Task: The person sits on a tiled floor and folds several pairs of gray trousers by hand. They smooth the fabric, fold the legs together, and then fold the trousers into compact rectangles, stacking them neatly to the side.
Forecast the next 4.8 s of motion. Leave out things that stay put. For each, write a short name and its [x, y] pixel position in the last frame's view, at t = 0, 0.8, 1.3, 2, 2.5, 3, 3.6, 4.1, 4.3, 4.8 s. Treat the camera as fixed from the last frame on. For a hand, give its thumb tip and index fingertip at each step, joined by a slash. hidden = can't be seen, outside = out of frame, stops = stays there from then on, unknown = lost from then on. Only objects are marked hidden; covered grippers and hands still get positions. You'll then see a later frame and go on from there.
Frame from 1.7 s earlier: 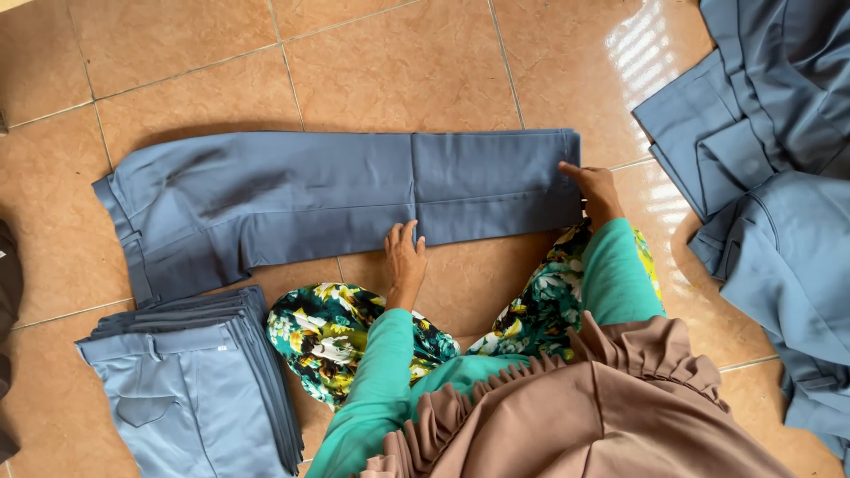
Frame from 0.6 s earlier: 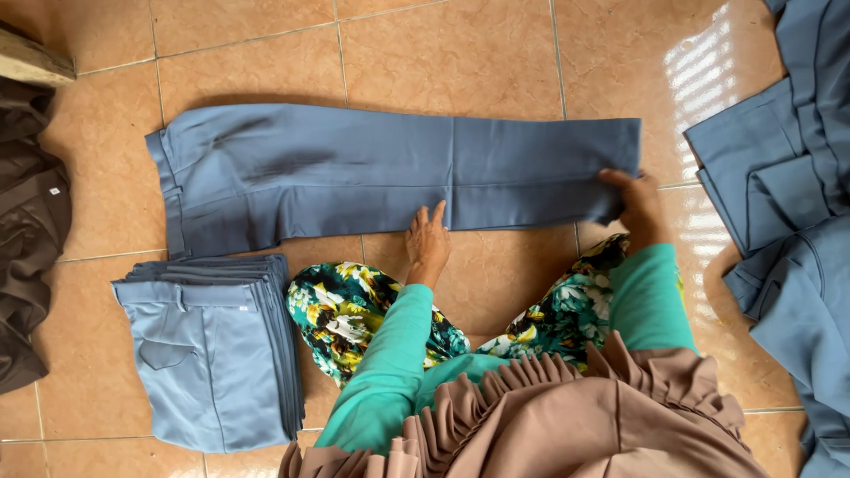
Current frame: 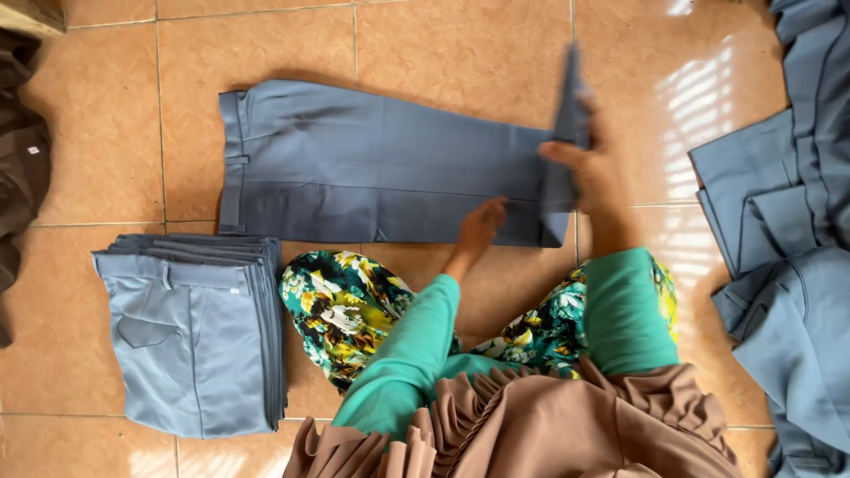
blue-gray trousers: [405, 166] [378, 168] [469, 176] [495, 184] [479, 177] [471, 162] [459, 167] [465, 166] [467, 174] [471, 187]
left hand: [495, 208]/[502, 201] [390, 221]/[373, 196] [488, 237]/[485, 212] [437, 199]/[434, 199] [410, 218]/[385, 193] [451, 214]/[443, 185] [437, 210]/[436, 183] [438, 211]/[437, 184] [439, 212]/[424, 187] [432, 225]/[399, 225]
right hand: [543, 151]/[572, 101] [523, 205]/[548, 187] [610, 197]/[623, 182] [523, 218]/[536, 193] [533, 224]/[550, 187] [459, 202]/[464, 175] [494, 130]/[512, 104] [492, 216]/[502, 186] [505, 225]/[518, 196] [487, 276]/[507, 216]

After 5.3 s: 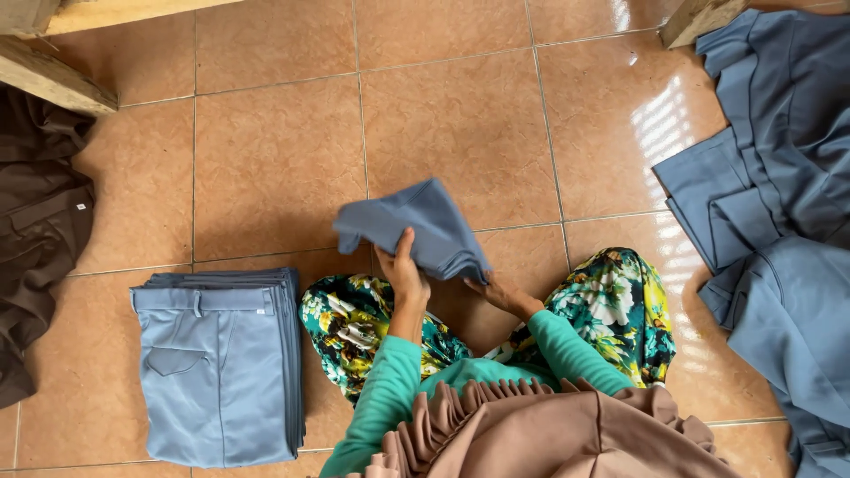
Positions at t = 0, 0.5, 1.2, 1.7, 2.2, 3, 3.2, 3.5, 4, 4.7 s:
blue-gray trousers: [418, 228] [479, 214] [453, 226] [307, 206] [208, 385] [216, 383] [208, 389] [214, 380] [220, 377] [213, 375]
left hand: [419, 219]/[379, 225] [472, 278]/[460, 298] [431, 275]/[421, 280] [263, 274]/[257, 262] [226, 458]/[215, 458] [256, 456]/[239, 469] outside [183, 435]/[169, 437] [182, 462]/[161, 465] [162, 385]/[166, 386]
right hand: [463, 279]/[468, 261] [492, 260]/[481, 268] [527, 211]/[533, 223] [345, 136]/[354, 123] [234, 321]/[248, 301] [253, 322]/[265, 293] [256, 310]/[258, 295] [263, 298]/[269, 289] [261, 306]/[267, 297] [240, 309]/[241, 299]

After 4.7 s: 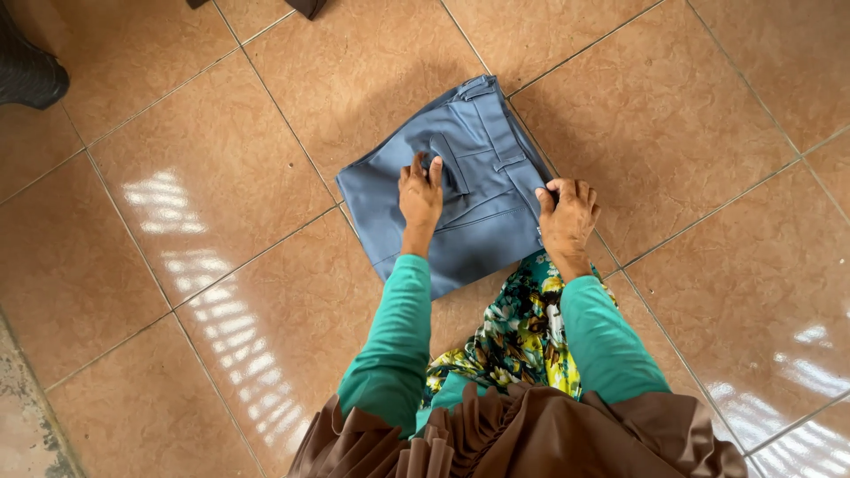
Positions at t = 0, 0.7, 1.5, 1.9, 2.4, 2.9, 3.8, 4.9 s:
left hand: [434, 160]/[423, 158] [441, 168]/[421, 158] [492, 189]/[476, 163] [603, 217]/[601, 186] [676, 279]/[672, 249] [818, 452]/[823, 420] outside outside
right hand: [539, 191]/[553, 187] [508, 188]/[519, 162] [513, 192]/[528, 164] [613, 222]/[644, 201] [683, 289]/[713, 278] [830, 469]/outside outside outside

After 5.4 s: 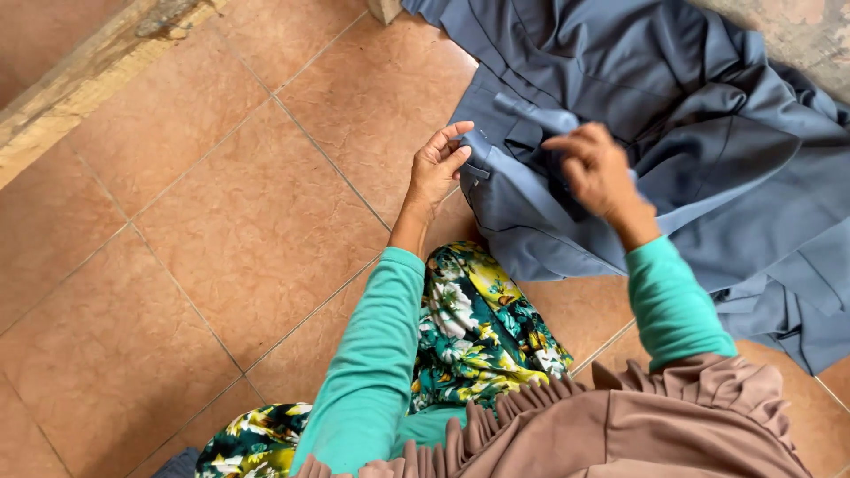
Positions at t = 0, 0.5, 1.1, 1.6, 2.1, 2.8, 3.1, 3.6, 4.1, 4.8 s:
blue-gray trousers: [637, 206] [634, 224] [621, 237] [625, 221] [545, 147] [445, 193] [357, 226] [270, 274] [250, 306] [231, 323]
left hand: [471, 151]/[467, 123] [474, 228]/[475, 195] [469, 251]/[468, 232] [440, 196]/[434, 184] [356, 123]/[359, 96] [308, 302]/[303, 307] [232, 359]/[238, 356] [228, 311]/[262, 318] [185, 383]/[212, 375] [247, 342]/[269, 352]
right hand: [566, 158]/[547, 145] [491, 220]/[488, 215] [510, 239]/[492, 236] [556, 252]/[572, 244] [583, 74]/[598, 72] [426, 220]/[424, 217] [355, 267]/[353, 265] [282, 323]/[287, 323] [330, 304]/[327, 302] [439, 199]/[457, 166]

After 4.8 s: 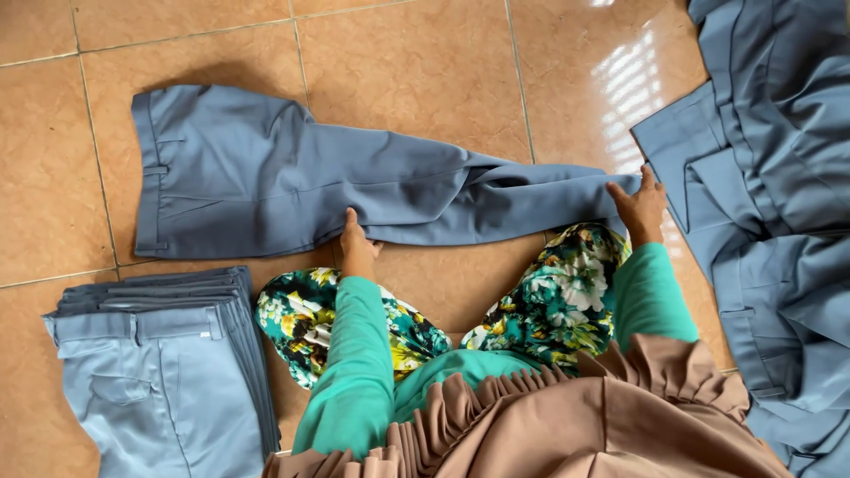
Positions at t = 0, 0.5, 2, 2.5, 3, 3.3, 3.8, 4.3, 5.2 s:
blue-gray trousers: [372, 183] [352, 164] [369, 165] [381, 158] [385, 162] [416, 161] [381, 164] [367, 166] [421, 165]
left hand: [349, 208]/[352, 228] [256, 166]/[282, 168] [337, 227]/[332, 235] [343, 223]/[331, 231] [390, 211]/[394, 221] [497, 216]/[496, 197] [422, 176]/[446, 174] [389, 206]/[375, 182] [438, 232]/[434, 198]
right hand: [604, 185]/[639, 165] [583, 156]/[589, 142] [593, 174]/[611, 173] [606, 143]/[629, 139] [622, 168]/[670, 150] [688, 148]/[735, 116] [484, 163]/[493, 103] [537, 192]/[546, 173] [570, 177]/[576, 154]

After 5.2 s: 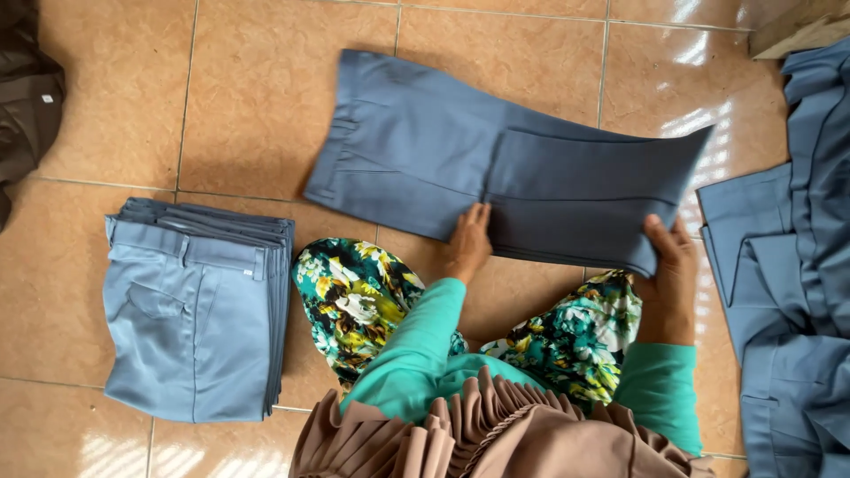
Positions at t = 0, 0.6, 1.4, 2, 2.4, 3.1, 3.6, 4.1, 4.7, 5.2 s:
blue-gray trousers: [491, 170] [493, 177] [505, 176] [496, 190] [462, 203] [497, 180] [496, 187] [498, 211] [230, 203] [174, 324]
left hand: [482, 239]/[488, 206] [524, 276]/[516, 283] [417, 182]/[412, 183] [424, 223]/[397, 213] [422, 234]/[416, 225] [501, 256]/[488, 283] [492, 254]/[473, 258] [469, 262]/[458, 257] [201, 320]/[185, 290] [201, 419]/[170, 414]
right hand: [646, 215]/[656, 196] [494, 225]/[508, 193] [509, 259]/[517, 225] [498, 269]/[519, 232] [508, 286]/[501, 239] [512, 252]/[504, 252] [539, 208]/[537, 215] [567, 173]/[572, 184] [291, 116]/[287, 78] [250, 281]/[264, 241]

